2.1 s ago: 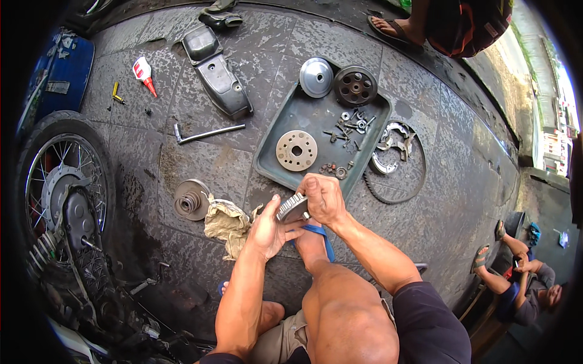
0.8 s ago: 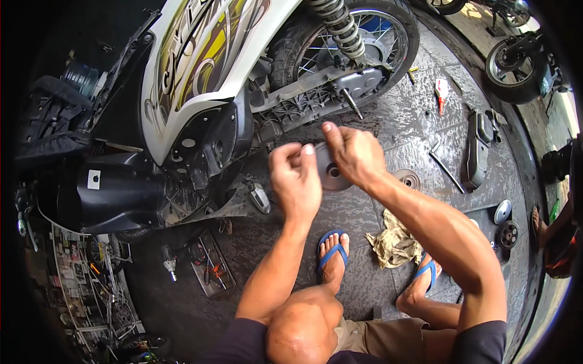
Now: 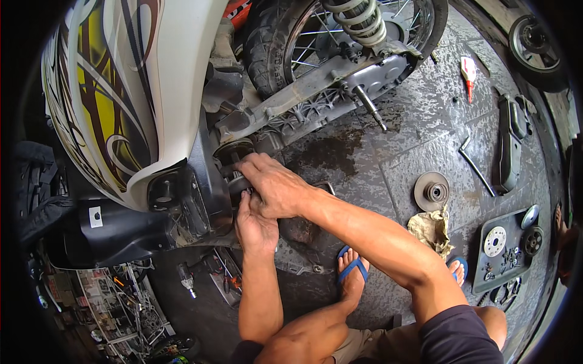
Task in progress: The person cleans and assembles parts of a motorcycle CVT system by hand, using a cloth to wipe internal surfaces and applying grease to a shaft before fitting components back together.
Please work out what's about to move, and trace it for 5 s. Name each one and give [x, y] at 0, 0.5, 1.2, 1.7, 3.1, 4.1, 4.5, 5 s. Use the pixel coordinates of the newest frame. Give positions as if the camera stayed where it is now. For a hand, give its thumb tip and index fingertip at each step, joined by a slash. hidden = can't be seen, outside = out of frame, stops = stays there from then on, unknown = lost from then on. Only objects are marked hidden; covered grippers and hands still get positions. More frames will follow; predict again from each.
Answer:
metal variator pulley: [240, 185] [228, 184] [223, 181] [230, 186] [233, 147] [237, 151] stops
left hand: [241, 194]/[253, 179] [239, 192]/[252, 179] [234, 194]/[249, 182] [237, 192]/[254, 178] [237, 167]/[247, 188] [265, 166]/[272, 175] [268, 162]/[276, 176] [321, 180]/[327, 179]
right hand: [251, 195]/[247, 172] [249, 188]/[241, 174] [247, 189]/[242, 172] [250, 190]/[245, 173] [490, 277]/[490, 277] [509, 261]/[510, 258] [506, 260]/[507, 256] [508, 247]/[510, 246]

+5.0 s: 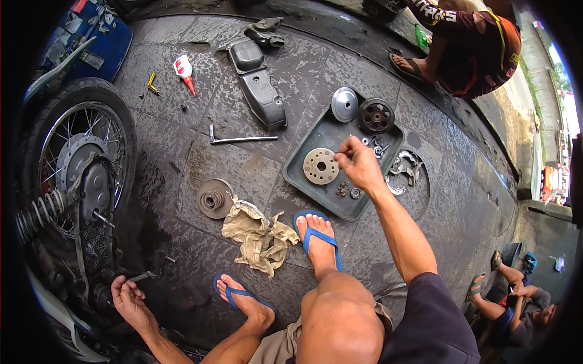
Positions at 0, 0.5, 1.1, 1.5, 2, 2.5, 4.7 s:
silver finned drive face plate: [344, 104] [344, 104] [344, 104] [344, 104] [344, 104] [335, 108] [132, 297]
crumpled beige cloth: [258, 237] [258, 237] [243, 242] [250, 235] [255, 239] [255, 239] [217, 246]
small metal washer: [338, 155] [149, 258] [121, 301] hidden hidden hidden hidden
left hand: [123, 281]/[126, 277] [145, 258]/[162, 258] [120, 301]/[128, 295] [117, 301]/[121, 297] [113, 299]/[122, 298] [152, 302]/[173, 289] [119, 309]/[111, 290]
right hand: [338, 156]/[341, 152] [153, 263]/[148, 256] [250, 263]/[248, 254] [273, 248]/[262, 240] [316, 137]/[325, 103] [320, 133]/[329, 83] [233, 259]/[219, 240]

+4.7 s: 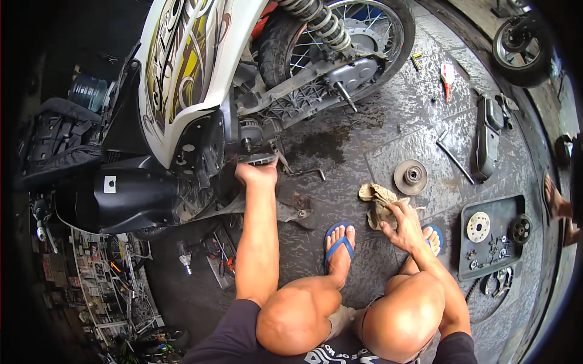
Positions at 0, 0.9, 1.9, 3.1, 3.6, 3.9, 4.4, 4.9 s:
silver finned drive face plate: [261, 160] [254, 148] [235, 138] [256, 142] stops
crumpled beige cloth: [380, 205] [387, 218] stops
thin dark washer: hidden hidden hidden [491, 229] [334, 161] [252, 148] hidden hidden
left hand: [235, 154]/[247, 135] [232, 146]/[248, 143] [220, 144]/[251, 136] [349, 161]/[351, 161] [331, 163]/[332, 162] [247, 146]/[250, 148] [245, 146]/[257, 158] [244, 147]/[253, 149]
right hand: [384, 225]/[390, 204] [400, 243]/[402, 231] [437, 249]/[437, 243] [496, 228]/[490, 227] [357, 167]/[357, 167] [367, 185]/[369, 185] [369, 191]/[372, 192] [363, 193]/[366, 194]

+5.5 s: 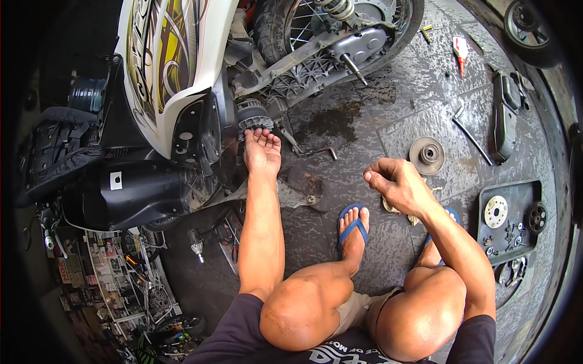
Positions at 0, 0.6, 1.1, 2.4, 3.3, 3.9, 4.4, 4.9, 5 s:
crumpled beige cloth: [395, 206] [395, 206] [395, 206] [401, 186] [410, 191] stops
left hand: [246, 129]/[259, 131] [250, 127]/[259, 129] [248, 128]/[258, 129] [245, 136]/[259, 137] [357, 164]/[360, 165] stops
right hand: [369, 176]/[371, 177] [368, 178]/[370, 179] [367, 177]/[370, 178] [418, 211]/[418, 202] [517, 236]/[522, 237] [513, 237]/[517, 237] [502, 242]/[509, 240] [501, 245]/[499, 246] [484, 249]/[493, 250]

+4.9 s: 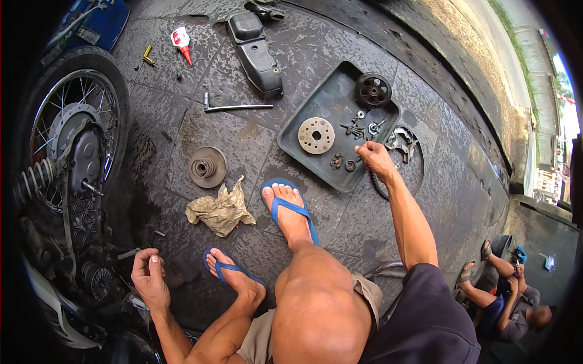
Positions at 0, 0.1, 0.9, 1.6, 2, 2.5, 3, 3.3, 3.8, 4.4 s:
metal ring collar: [350, 166] [350, 164] [386, 144] [287, 192] [157, 254] [145, 260] [139, 262] [138, 277] [126, 278] [115, 278]
left hand: [154, 254]/[157, 252] [155, 254]/[158, 253] [163, 253]/[166, 250] [169, 257]/[175, 253] [163, 269]/[143, 253] [127, 291]/[120, 286] [134, 266]/[134, 265] [137, 280]/[138, 280] [123, 281]/[123, 279] [109, 285]/[118, 272]
right hand: [358, 150]/[358, 151] [348, 166]/[358, 157] [385, 127]/[377, 130] [364, 114]/[368, 119] [143, 182]/[156, 198] [108, 293]/[120, 295] [144, 267]/[155, 272] [154, 267]/[161, 271] [127, 272]/[129, 278] [115, 279]/[117, 275]

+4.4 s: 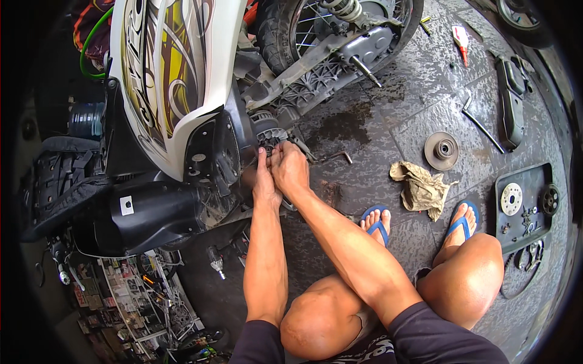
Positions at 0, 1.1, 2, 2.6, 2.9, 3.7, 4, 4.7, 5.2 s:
small steel nut: hidden [294, 149] [287, 149] hidden hidden hidden hidden [287, 155] [281, 150]
left hand: [261, 149]/[282, 148] [256, 144]/[271, 149] [256, 146]/[273, 147] [256, 144]/[273, 145] [256, 146]/[272, 144] [254, 146]/[266, 144] [252, 148]/[268, 146] [258, 144]/[272, 145] [257, 146]/[274, 145]
right hand: [276, 150]/[280, 149] [295, 145]/[292, 140] [285, 147]/[282, 144] [275, 170]/[277, 168] [276, 154]/[280, 153] [265, 145]/[270, 149] [278, 153]/[276, 143] [281, 157]/[279, 144] [285, 147]/[277, 154]

